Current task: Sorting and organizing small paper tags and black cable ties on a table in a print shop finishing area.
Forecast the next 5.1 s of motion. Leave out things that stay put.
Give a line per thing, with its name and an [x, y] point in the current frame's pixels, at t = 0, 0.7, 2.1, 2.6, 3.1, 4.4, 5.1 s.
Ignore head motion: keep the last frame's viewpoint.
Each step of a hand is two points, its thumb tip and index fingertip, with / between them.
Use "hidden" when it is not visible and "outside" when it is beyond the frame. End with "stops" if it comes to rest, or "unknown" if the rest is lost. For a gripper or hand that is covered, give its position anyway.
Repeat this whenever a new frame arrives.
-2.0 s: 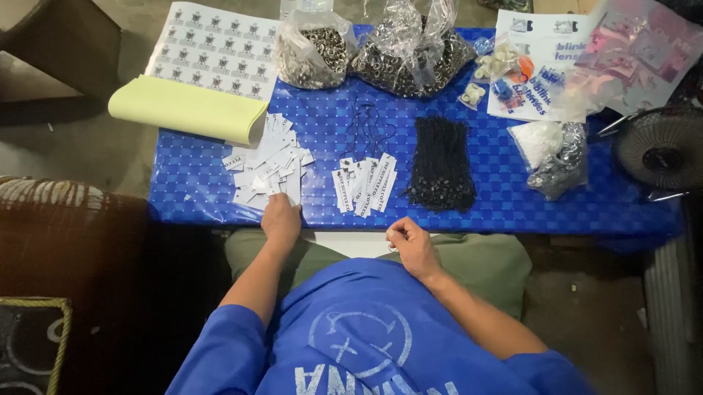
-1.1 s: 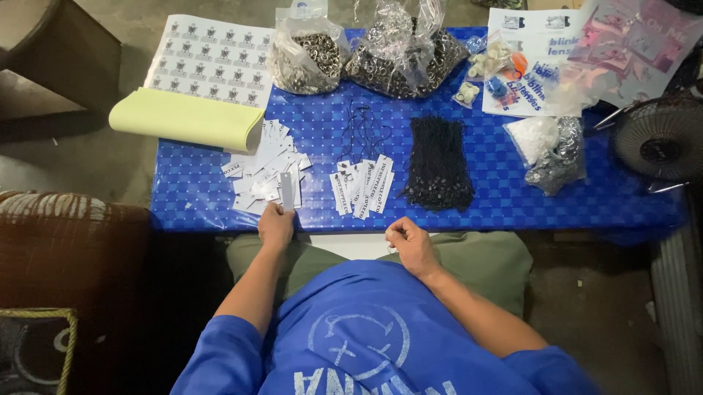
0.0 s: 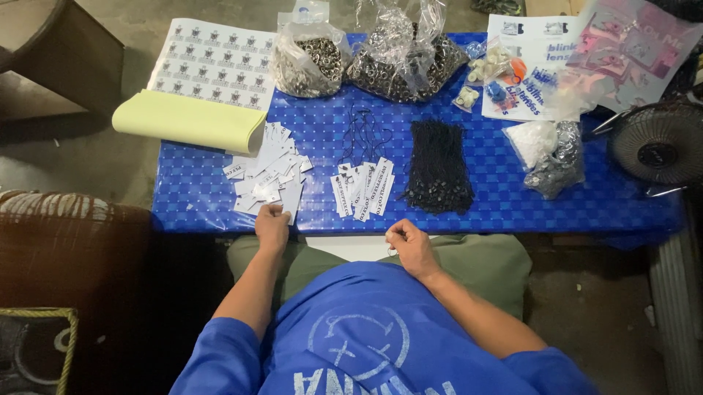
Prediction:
white printed paper tag: [291, 202] [312, 204] [379, 236] [379, 233] [376, 229] [380, 236] [379, 238]
left hand: [289, 216]/[282, 212] [323, 217]/[315, 210] [380, 244]/[379, 230] [381, 241]/[381, 231] [376, 235]/[382, 225] [382, 237]/[387, 235] [381, 238]/[383, 234]

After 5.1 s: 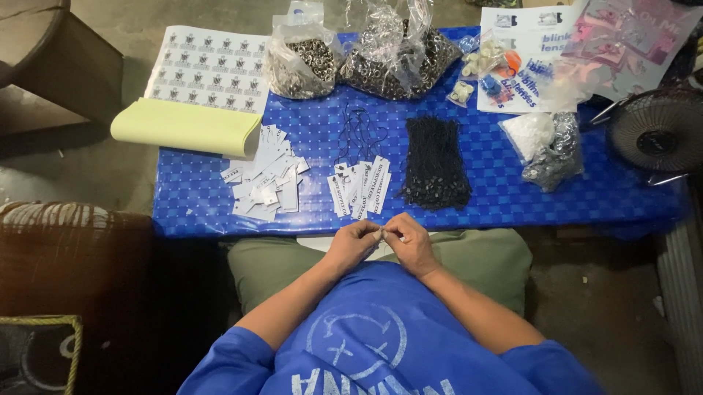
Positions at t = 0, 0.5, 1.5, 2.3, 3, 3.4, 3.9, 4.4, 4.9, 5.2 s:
white printed paper tag: [377, 236] [373, 241] [372, 241] [372, 242] [373, 241] [373, 228] [396, 203] hidden hidden hidden
black string tie: [382, 237] [379, 236] [377, 238] [375, 237] [372, 229] [365, 224] [368, 220] hidden hidden hidden
left hand: [379, 235]/[381, 232] [376, 233]/[379, 231] [375, 236]/[376, 238] [373, 230]/[373, 238] [352, 220]/[356, 221] [340, 217]/[343, 215] [321, 208]/[323, 209] [338, 212]/[333, 218] [362, 221]/[357, 226] [361, 219]/[357, 223]
right hand: [381, 229]/[386, 237] [381, 230]/[384, 238] [377, 234]/[380, 238] [376, 239]/[375, 230] [390, 228]/[392, 221] [398, 223]/[394, 217] [405, 220]/[406, 216] [403, 219]/[404, 215] [375, 252]/[364, 229] [367, 259]/[355, 241]

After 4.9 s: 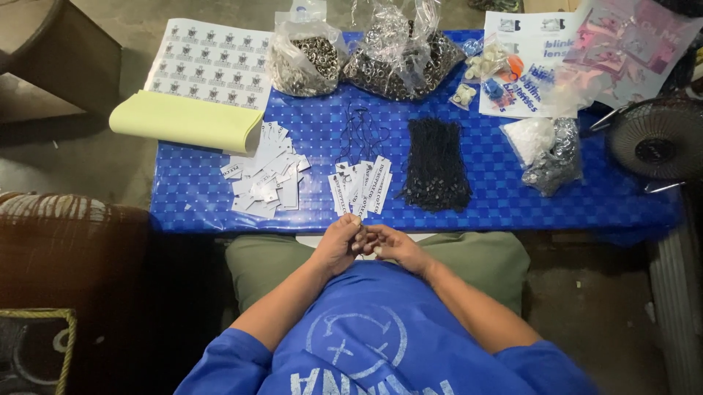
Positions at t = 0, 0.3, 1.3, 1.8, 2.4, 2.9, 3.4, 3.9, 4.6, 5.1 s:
white printed paper tag: hidden hidden hidden [378, 225] [378, 218] [366, 208] [368, 211] [370, 214] [380, 215] [384, 214]
black string tie: hidden hidden [355, 234] [351, 229] [363, 231] [374, 233] [373, 236] stops
left hand: [362, 220]/[357, 225] [362, 218]/[357, 221] [330, 195]/[326, 202] [343, 209]/[338, 212] [370, 221]/[373, 222] [374, 230]/[374, 235] [370, 231]/[367, 236] [374, 232]/[374, 235] [372, 230]/[375, 231] [385, 249]/[379, 216]
right hand: [374, 251]/[363, 228] [366, 258]/[354, 240] [375, 246]/[374, 244] [395, 226]/[388, 217] [390, 223]/[387, 221] [379, 231]/[378, 228] [376, 233]/[380, 232] [387, 229]/[385, 216] [384, 231]/[387, 233] [381, 229]/[385, 236]

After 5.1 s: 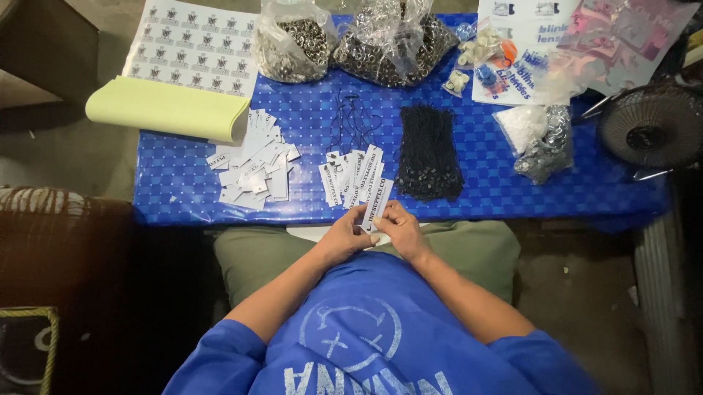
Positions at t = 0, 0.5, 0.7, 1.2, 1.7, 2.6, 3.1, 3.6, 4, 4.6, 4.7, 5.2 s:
white printed paper tag: [377, 204] [376, 193] [376, 189] [378, 181] [387, 176] [358, 224] [340, 201] [349, 205] [351, 218] [362, 191] [361, 165] [354, 123]
black string tie: [367, 232] [367, 221] [369, 218] [370, 214] [372, 211] [356, 212] [361, 200] hidden hidden hidden hidden hidden
left hand: [378, 240]/[372, 206] [367, 222]/[368, 217] [366, 221]/[368, 219] [364, 223]/[369, 223] [362, 230]/[365, 229] [352, 217]/[353, 205] [331, 207]/[334, 195] [344, 211]/[335, 195] [351, 202]/[357, 201] [339, 209]/[331, 190] [337, 208]/[330, 191] [329, 219]/[328, 208]
right hand: [373, 220]/[377, 227] [370, 211]/[376, 221] [373, 206]/[380, 215] [378, 196]/[382, 203] [386, 192]/[387, 194] [368, 220]/[360, 220] [385, 191]/[381, 193] [349, 228]/[348, 228] [358, 238]/[359, 239] [374, 207]/[375, 213] [371, 185]/[375, 191] [360, 147]/[360, 145]

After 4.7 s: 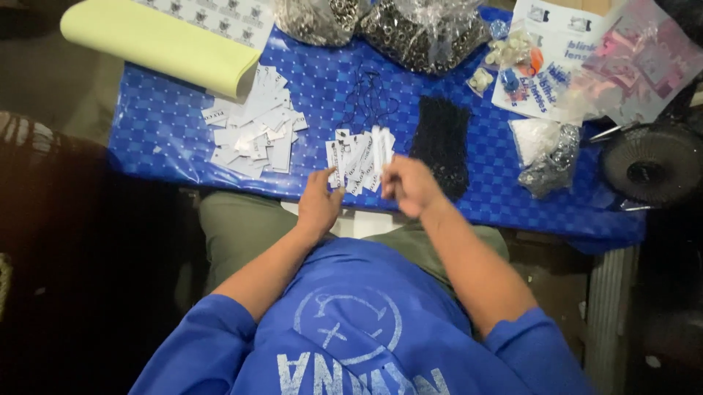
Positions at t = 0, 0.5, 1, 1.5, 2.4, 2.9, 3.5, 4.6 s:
white printed paper tag: [381, 151] [376, 103] [373, 149] [380, 150] stops
black string tie: hidden hidden hidden [409, 182] [446, 189] [457, 190] [411, 208] [433, 204]
left hand: [340, 191]/[335, 171] [328, 201]/[327, 188] [324, 202]/[325, 191] [328, 202]/[326, 190] [324, 199]/[321, 188] [325, 198]/[322, 189] [393, 219]/[405, 192] [379, 206]/[373, 202]
right hand: [382, 174]/[386, 180] [374, 130]/[375, 129] [374, 171]/[376, 166] [407, 190]/[406, 186] [454, 193]/[455, 194] [461, 194]/[465, 191] [418, 210]/[421, 204] [446, 202]/[447, 199]

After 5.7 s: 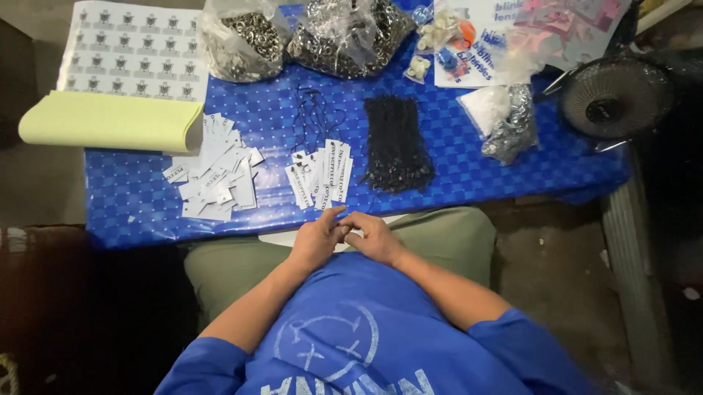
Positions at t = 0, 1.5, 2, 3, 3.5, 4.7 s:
black string tie: [347, 225] [375, 217] stops
white printed paper tag: [246, 189] [241, 185] [237, 187] [227, 187] [242, 198] [274, 206]
white paper tag: hidden hidden [245, 183] [245, 183] [256, 183] [263, 184]
left hand: [344, 230]/[344, 211] [256, 201]/[238, 205] [243, 205]/[233, 209] [234, 213]/[232, 217] [247, 219]/[243, 217] [282, 220]/[275, 200]
right hand: [344, 235]/[338, 229] [377, 204]/[377, 206] stops

